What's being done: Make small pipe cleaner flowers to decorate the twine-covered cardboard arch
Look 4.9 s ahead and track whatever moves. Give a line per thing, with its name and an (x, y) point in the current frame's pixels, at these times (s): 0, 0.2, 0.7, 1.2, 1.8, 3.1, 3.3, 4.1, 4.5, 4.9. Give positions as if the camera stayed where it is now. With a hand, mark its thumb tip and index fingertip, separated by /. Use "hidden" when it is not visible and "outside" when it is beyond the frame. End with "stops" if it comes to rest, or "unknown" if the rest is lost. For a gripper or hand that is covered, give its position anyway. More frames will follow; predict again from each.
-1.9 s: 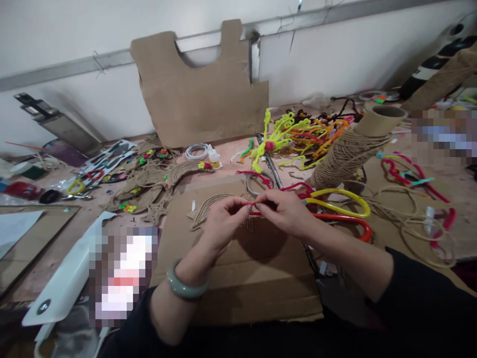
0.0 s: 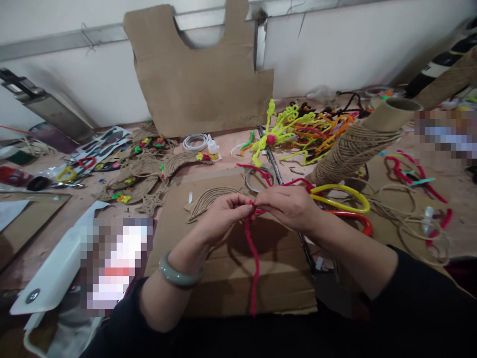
red pipe cleaner flower: (253, 209) (253, 210) (253, 207) (252, 207) (253, 207) (250, 197) (248, 203) (250, 201) (252, 206) (255, 205)
left hand: (256, 207)/(253, 211) (256, 212)/(253, 213) (250, 207)/(255, 208) (256, 206)/(253, 209) (254, 209)/(254, 210) (248, 195)/(245, 194) (249, 199)/(246, 200) (252, 201)/(249, 205) (255, 205)/(251, 209) (254, 208)/(256, 208)

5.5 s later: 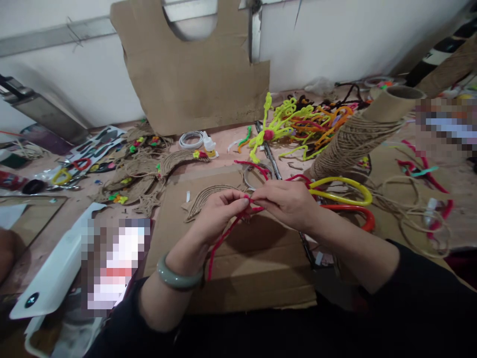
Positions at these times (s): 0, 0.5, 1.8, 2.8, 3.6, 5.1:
left hand: (252, 200)/(250, 204) (248, 200)/(251, 200) (248, 198)/(245, 195) (250, 201)/(247, 200) (251, 200)/(245, 202) (254, 209)/(249, 208)

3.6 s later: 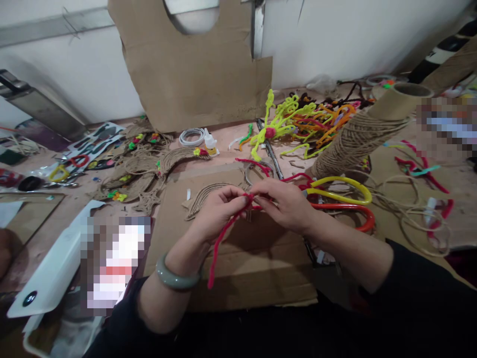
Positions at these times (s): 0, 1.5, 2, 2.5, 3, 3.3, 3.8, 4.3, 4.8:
left hand: (254, 198)/(247, 200) (256, 207)/(251, 206) (251, 203)/(255, 204) (253, 200)/(250, 200) (251, 195)/(248, 195) (243, 190)/(242, 189) (250, 201)/(248, 201) (252, 200)/(252, 202) (255, 201)/(252, 204)
right hand: (257, 198)/(248, 198) (261, 202)/(260, 207) (255, 201)/(256, 203) (257, 199)/(251, 201) (253, 195)/(249, 196) (254, 199)/(256, 204) (255, 204)/(252, 208) (255, 197)/(254, 200) (259, 204)/(252, 205)

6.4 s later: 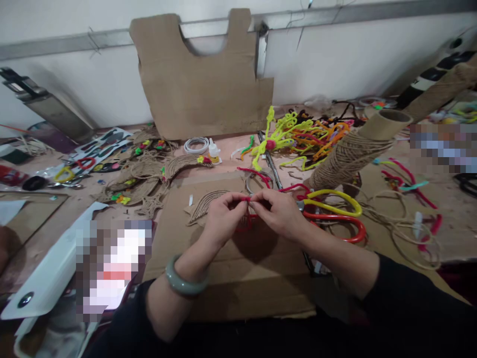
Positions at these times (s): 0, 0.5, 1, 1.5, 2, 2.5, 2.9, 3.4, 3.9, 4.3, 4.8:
red pipe cleaner flower: (247, 200) (244, 194) (245, 195) (247, 199) (247, 200) (247, 196) (243, 195) (241, 190) (238, 188) (246, 192) (242, 192)
scissors with yellow and orange handles: (307, 208) (307, 208) (307, 208) (307, 208) (307, 208) (307, 208) (304, 208) (329, 200) (313, 212) (302, 220) (303, 210)
left hand: (249, 203)/(249, 201) (243, 194)/(240, 188) (247, 203)/(247, 189) (245, 198)/(246, 197) (246, 203)/(250, 195) (246, 200)/(247, 194) (244, 196)/(242, 195) (241, 191)/(237, 190) (242, 190)/(236, 189) (248, 193)/(241, 192) (243, 189)/(237, 190)
right hand: (254, 203)/(251, 206) (250, 202)/(251, 208) (253, 204)/(256, 211) (254, 205)/(253, 210) (261, 205)/(257, 206) (288, 194)/(284, 184) (314, 218)/(304, 205) (316, 211)/(309, 185) unknown

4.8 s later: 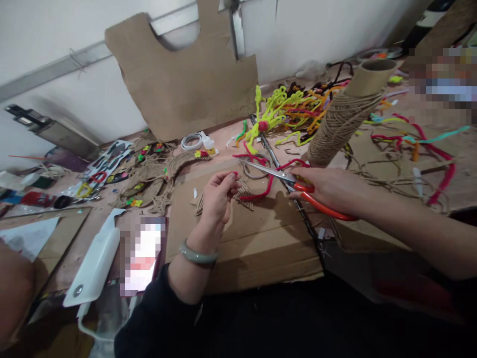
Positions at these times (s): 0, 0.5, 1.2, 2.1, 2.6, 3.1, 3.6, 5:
red pipe cleaner flower: (236, 176) (230, 173) (244, 176) (245, 177) (247, 177) (245, 179) (243, 179) (247, 181)
scissors with yellow and orange handles: (297, 183) (297, 202) (291, 201) stops
left hand: (235, 173)/(231, 175) (232, 172)/(229, 170) (249, 182)/(248, 176) (246, 176)/(247, 177) (249, 181)/(249, 180) (250, 182)/(248, 181) (243, 176)/(243, 178) (246, 183)/(247, 184)
right hand: (288, 196)/(291, 180) (312, 200)/(296, 193) (248, 178)/(244, 179) (248, 178)/(250, 177) (248, 179)/(248, 179) (249, 181)/(246, 182) (248, 177)/(244, 177) (251, 182)/(246, 184)

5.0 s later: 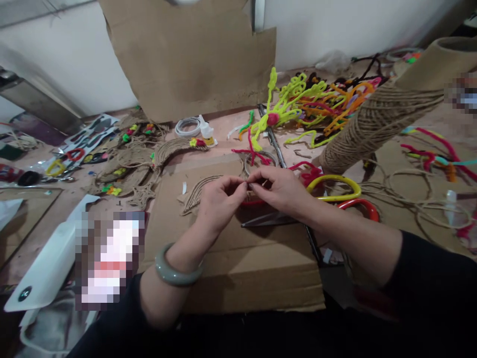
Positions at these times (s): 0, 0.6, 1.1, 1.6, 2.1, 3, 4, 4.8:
red pipe cleaner flower: (247, 183) (247, 178) (244, 175) (217, 171) (213, 171) stops
short yellow pipe cleaner piece: hidden hidden hidden hidden hidden hidden (268, 132) (247, 186)
left hand: (247, 185)/(248, 186) (253, 183)/(253, 180) (246, 178)/(249, 179) (217, 172)/(216, 183) (201, 170)/(208, 171) (241, 184)/(244, 186) (243, 181)/(245, 183) (245, 188)/(242, 189)
right hand: (252, 185)/(247, 186) (251, 179)/(247, 179) (252, 172)/(248, 171) (261, 164)/(257, 164) (262, 163)/(258, 162) (256, 148)/(258, 149) (267, 136)/(262, 141) (247, 192)/(242, 187)

